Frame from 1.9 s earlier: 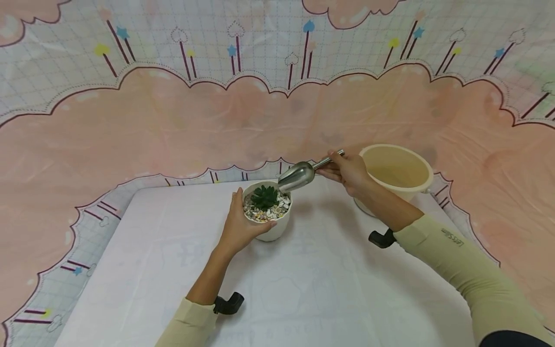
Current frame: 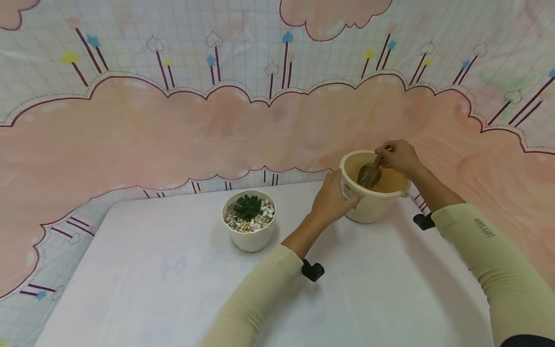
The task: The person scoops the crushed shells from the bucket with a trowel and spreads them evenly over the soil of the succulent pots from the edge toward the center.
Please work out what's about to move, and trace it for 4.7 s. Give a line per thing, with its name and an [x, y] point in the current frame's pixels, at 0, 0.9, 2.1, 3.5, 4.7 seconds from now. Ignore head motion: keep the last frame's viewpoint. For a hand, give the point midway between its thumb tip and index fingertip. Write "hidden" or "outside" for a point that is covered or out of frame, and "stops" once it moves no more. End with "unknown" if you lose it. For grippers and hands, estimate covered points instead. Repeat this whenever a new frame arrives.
metal scoop trowel: [372, 172] [371, 176] [370, 181] [370, 175] [384, 160]
scoopful of crushed shells: hidden hidden hidden [362, 178] [371, 159]
right hand: [370, 151] [365, 160] [367, 171] [377, 160] [399, 157]

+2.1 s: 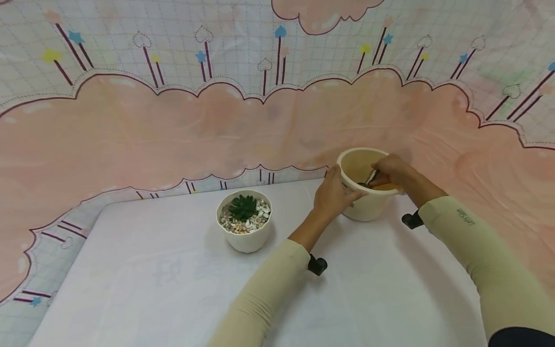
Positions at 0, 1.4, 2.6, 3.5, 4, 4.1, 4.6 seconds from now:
metal scoop trowel: [369, 180] [368, 175] [382, 159] [387, 161] [372, 154] [367, 154] [326, 159]
scoopful of crushed shells: hidden [359, 178] [370, 158] [374, 160] [360, 155] [355, 155] [316, 161]
left hand: [347, 178] [347, 178] [347, 178] [347, 177] [330, 176] [324, 177] [290, 177]
right hand: [365, 171] [375, 159] [398, 155] [405, 156] [390, 148] [384, 147] [344, 150]

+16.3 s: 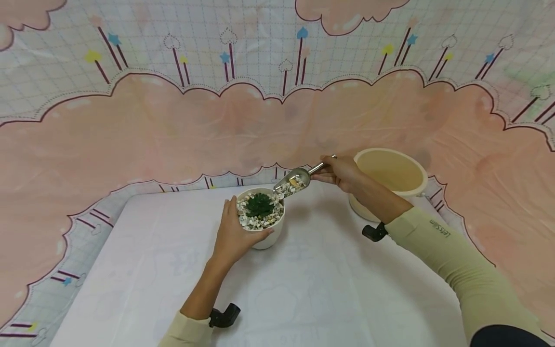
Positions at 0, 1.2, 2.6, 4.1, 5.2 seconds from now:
scoopful of crushed shells: [290, 186] [289, 186] [284, 188] [277, 192] [273, 190]

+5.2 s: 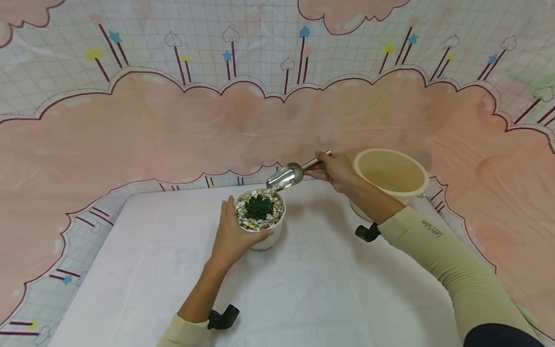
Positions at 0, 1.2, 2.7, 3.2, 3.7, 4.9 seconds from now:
metal scoop trowel: [290, 174] [284, 172] [276, 174] [274, 175] [274, 173] [379, 146]
right hand: [307, 157] [299, 153] [293, 153] [291, 154] [293, 153] [406, 124]

